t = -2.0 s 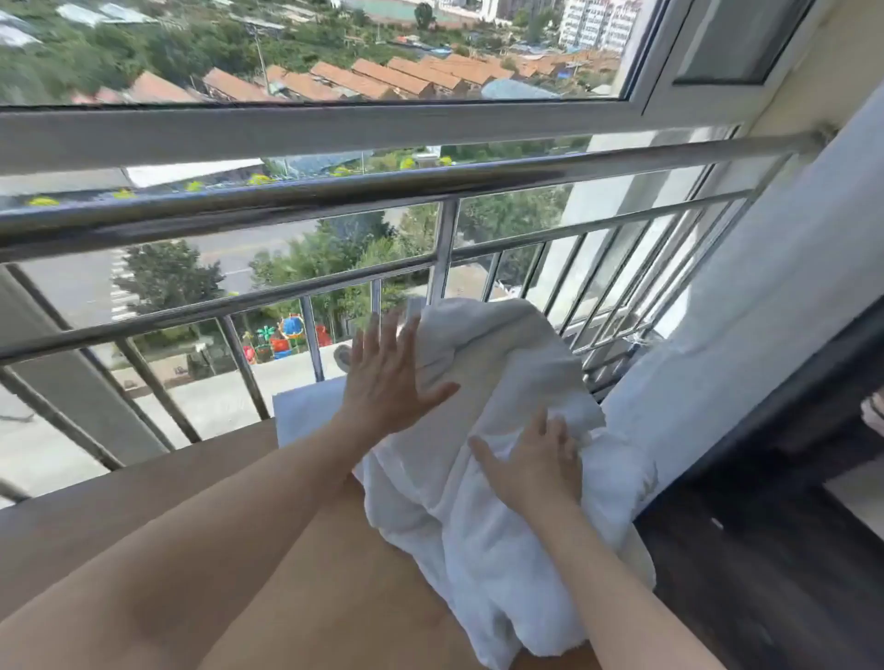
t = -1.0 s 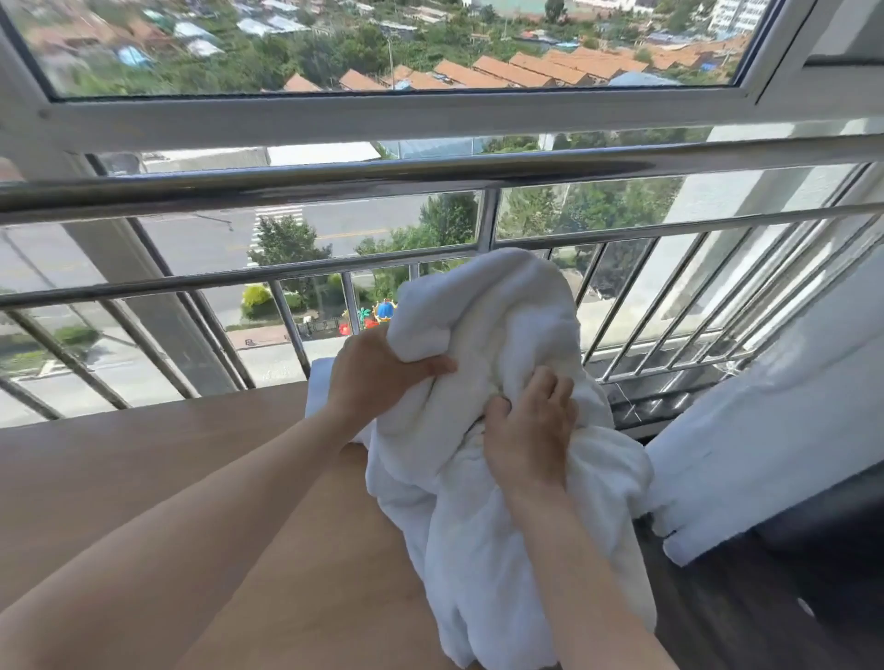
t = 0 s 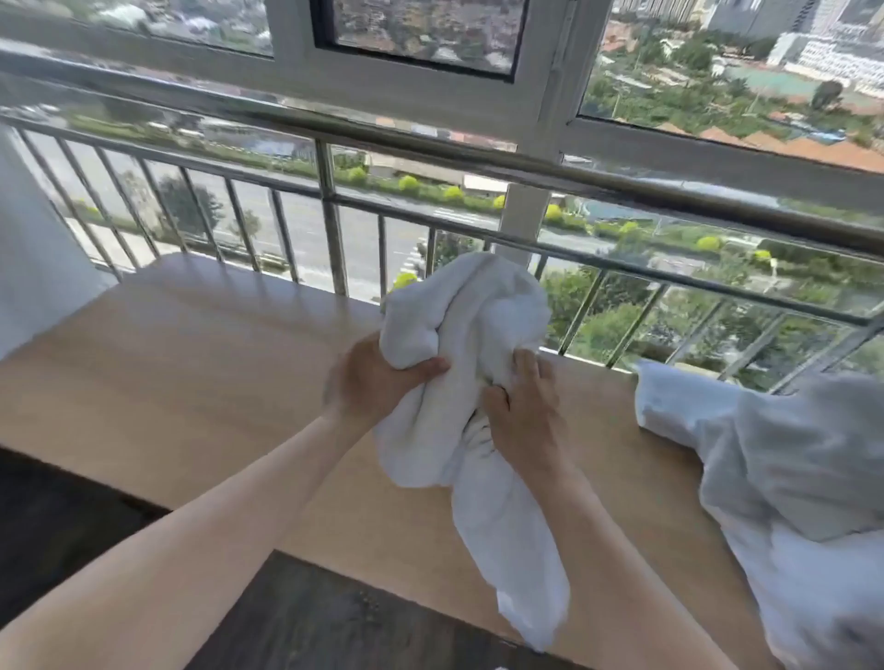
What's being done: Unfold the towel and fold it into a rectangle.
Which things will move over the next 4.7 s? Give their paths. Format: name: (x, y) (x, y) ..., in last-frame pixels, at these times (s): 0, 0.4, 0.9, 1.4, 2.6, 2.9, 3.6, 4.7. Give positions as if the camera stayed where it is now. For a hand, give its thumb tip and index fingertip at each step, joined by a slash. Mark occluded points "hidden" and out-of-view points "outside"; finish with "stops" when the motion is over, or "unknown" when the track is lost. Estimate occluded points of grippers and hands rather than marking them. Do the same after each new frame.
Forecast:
white towel: (467, 407) (374, 416) (381, 403) (358, 410) (316, 392) (321, 399) (308, 399) (322, 411)
left hand: (450, 360)/(410, 359) (320, 374)/(293, 382) (270, 351)/(265, 376) (254, 365)/(252, 355) (261, 293)/(260, 300) (248, 304)/(240, 303) (205, 353)/(200, 357) (230, 416)/(240, 388)
right hand: (498, 387)/(506, 364) (370, 399)/(378, 383) (344, 393)/(360, 376) (285, 387)/(314, 365) (258, 401)/(286, 376) (255, 398)/(284, 370) (246, 396)/(276, 373) (276, 405)/(300, 386)

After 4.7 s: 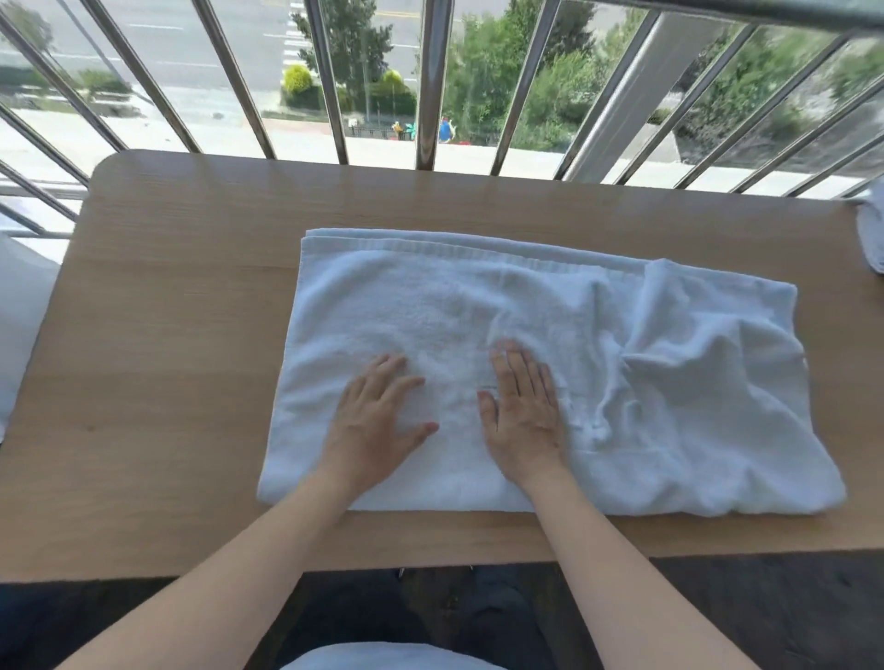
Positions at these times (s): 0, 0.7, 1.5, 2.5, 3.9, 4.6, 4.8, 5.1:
white towel: (552, 380) (545, 385) (553, 371) (580, 374) (646, 372) (677, 373) (669, 374) (662, 364)
left hand: (431, 424)/(414, 379) (602, 400)/(595, 360) (672, 384)/(656, 337) (670, 314)/(655, 283) (703, 272)/(684, 268) (767, 267)/(745, 264) (768, 276)/(742, 267) (755, 310)/(736, 276)
right hand: (486, 390)/(496, 350) (681, 384)/(682, 357) (764, 307)/(778, 339) (799, 308)/(804, 323) (829, 383)/(840, 420) (859, 412)/(844, 447) (853, 419)/(847, 445) (815, 369)/(831, 363)

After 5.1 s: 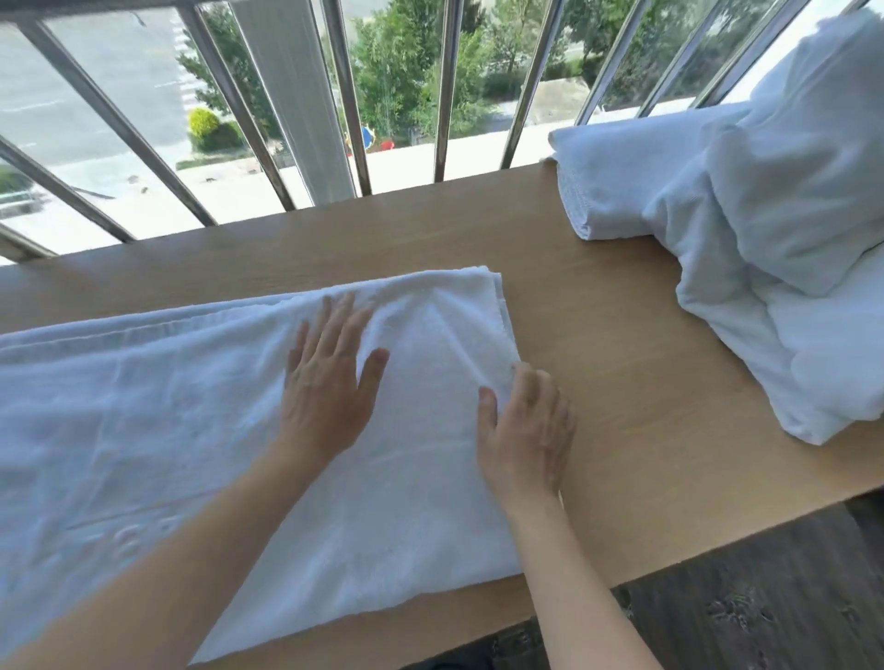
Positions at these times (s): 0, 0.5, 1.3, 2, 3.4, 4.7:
white towel: (242, 463) (200, 481) (195, 474) (212, 466) (195, 471) (196, 473)
left hand: (377, 349)/(364, 307) (341, 438)/(326, 390) (283, 395)/(268, 344) (292, 398)/(265, 343) (286, 400)/(265, 346) (130, 495)/(143, 438)
right hand: (490, 391)/(517, 375) (457, 357)/(483, 312) (311, 403)/(314, 355) (461, 300)/(482, 264) (333, 473)/(360, 415) (156, 497)/(189, 436)

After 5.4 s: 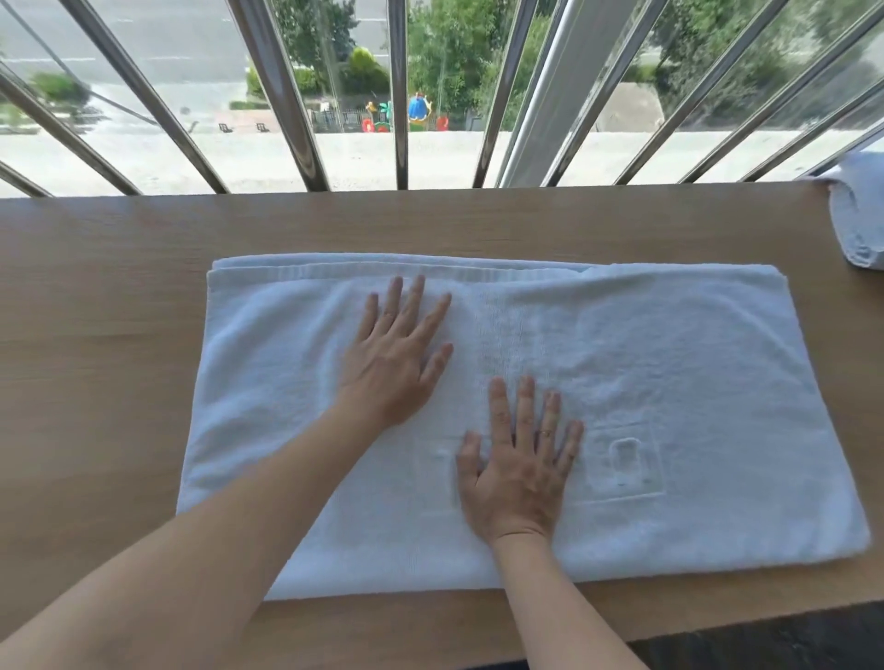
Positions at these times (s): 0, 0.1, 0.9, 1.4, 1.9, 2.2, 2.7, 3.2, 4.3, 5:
white towel: (511, 421) (513, 422) (514, 424) (501, 427) (501, 429) (500, 431) (491, 426) (498, 417) (598, 403) (660, 413)
left hand: (444, 342)/(441, 291) (449, 410)/(449, 358) (354, 355)/(332, 302) (291, 347)/(268, 292) (335, 505)/(322, 440) (278, 497)/(258, 431) (454, 445)/(455, 386) (577, 326)/(561, 278) (800, 341)/(789, 298) (796, 306)/(767, 283)
right hand: (474, 434)/(505, 382) (475, 435)/(506, 383) (464, 441)/(494, 386) (466, 441)/(495, 387) (467, 443)/(494, 387) (467, 445)/(494, 387) (482, 431)/(490, 383) (598, 315)/(603, 274) (824, 430)/(822, 402) (867, 487)/(841, 501)

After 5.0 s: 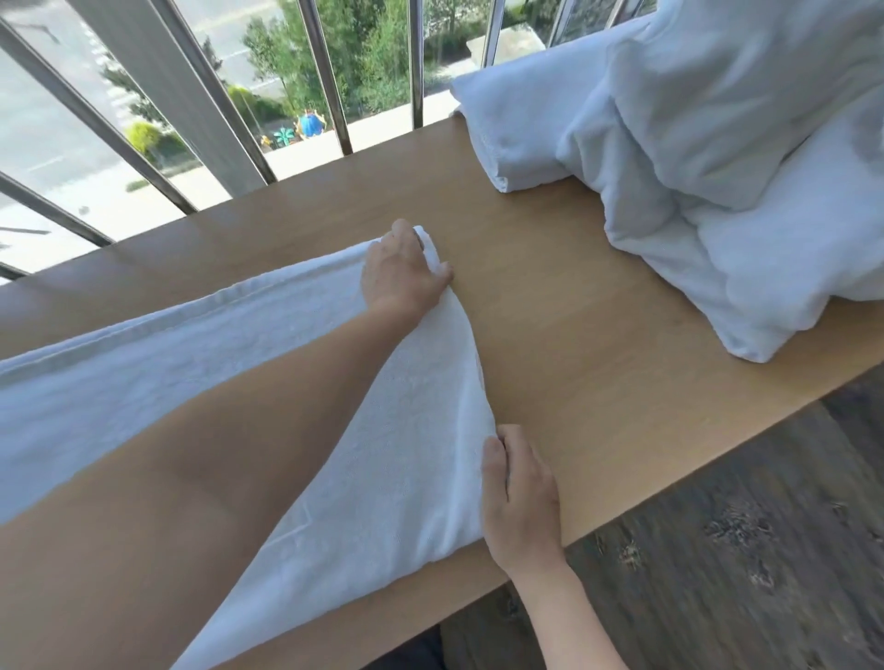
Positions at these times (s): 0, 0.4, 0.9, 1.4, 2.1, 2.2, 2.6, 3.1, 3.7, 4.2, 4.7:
white towel: (256, 449) (244, 459) (185, 490) (47, 552) outside outside outside outside outside outside outside
left hand: (442, 260)/(409, 246) (419, 261)/(401, 244) (395, 232)/(373, 249) (220, 241)/(225, 257) outside outside outside outside outside outside outside
right hand: (490, 443)/(480, 464) (453, 439)/(440, 446) (327, 486)/(345, 489) (217, 534)/(224, 531) outside outside outside outside outside outside outside

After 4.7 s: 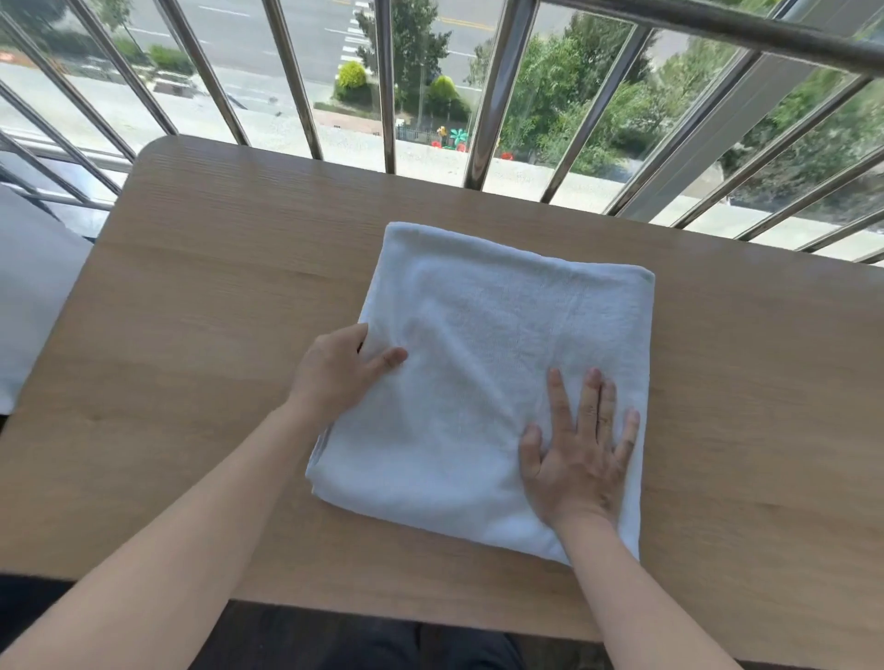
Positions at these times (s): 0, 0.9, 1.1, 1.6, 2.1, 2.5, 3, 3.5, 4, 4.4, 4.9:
white towel: (490, 387) (494, 395) (491, 398) (491, 394) (486, 397) (493, 392) (490, 392) (512, 382) (541, 386) (552, 366) (551, 368)
left hand: (402, 346)/(376, 360) (362, 413)/(336, 429) (353, 403)/(335, 389) (495, 405)/(511, 352) (478, 267)/(474, 225) (492, 457)/(496, 398) (418, 394)/(400, 341) (470, 396)/(473, 353) (524, 424)/(508, 366) (518, 398)/(514, 347) (533, 410)/(511, 347)
right hand: (536, 425)/(563, 373) (535, 424)/(561, 374) (532, 425)/(564, 378) (531, 436)/(564, 386) (530, 432)/(563, 383) (535, 432)/(566, 382) (533, 429)/(565, 382) (560, 421)/(580, 414) (568, 421)/(584, 436) (560, 403)/(554, 348) (621, 292)/(647, 255)

